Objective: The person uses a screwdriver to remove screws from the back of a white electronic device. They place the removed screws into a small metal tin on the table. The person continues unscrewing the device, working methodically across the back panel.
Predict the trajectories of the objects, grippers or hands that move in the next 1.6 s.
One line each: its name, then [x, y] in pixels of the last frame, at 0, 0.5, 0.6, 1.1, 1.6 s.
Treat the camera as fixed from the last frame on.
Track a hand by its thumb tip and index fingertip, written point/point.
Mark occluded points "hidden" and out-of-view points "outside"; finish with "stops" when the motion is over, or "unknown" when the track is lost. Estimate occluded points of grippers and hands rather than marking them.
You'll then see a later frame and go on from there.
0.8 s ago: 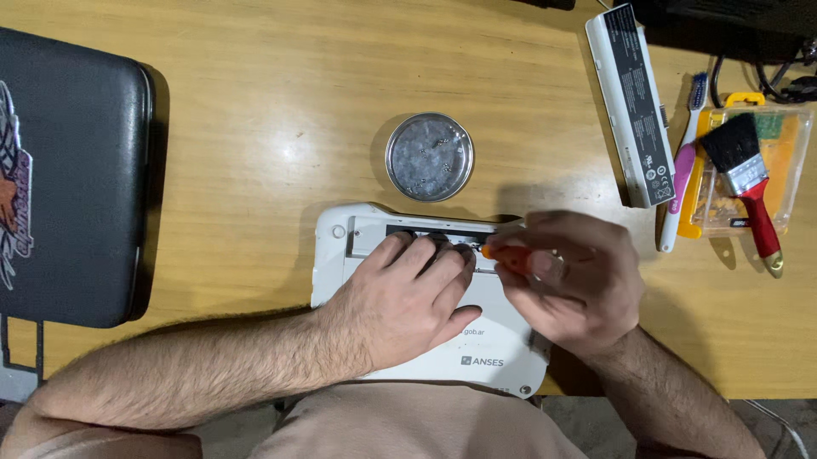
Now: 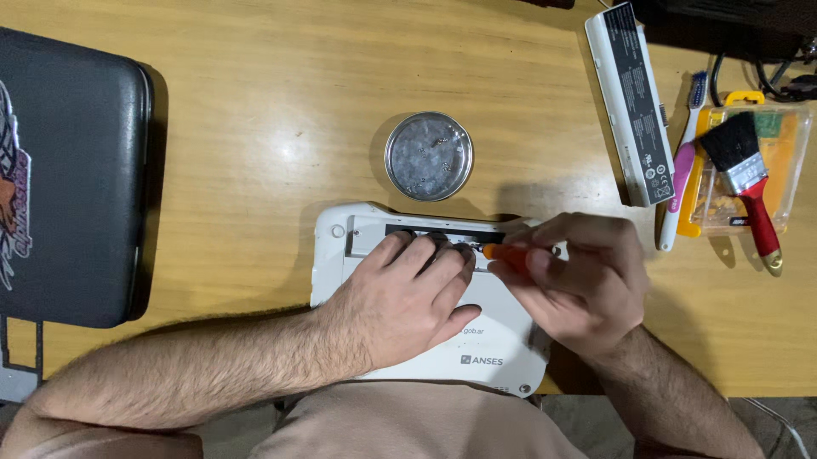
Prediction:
right hand: [492, 265]/[540, 262] [504, 262]/[521, 264] [501, 259]/[543, 267] [499, 261]/[522, 255] [497, 271]/[530, 269]

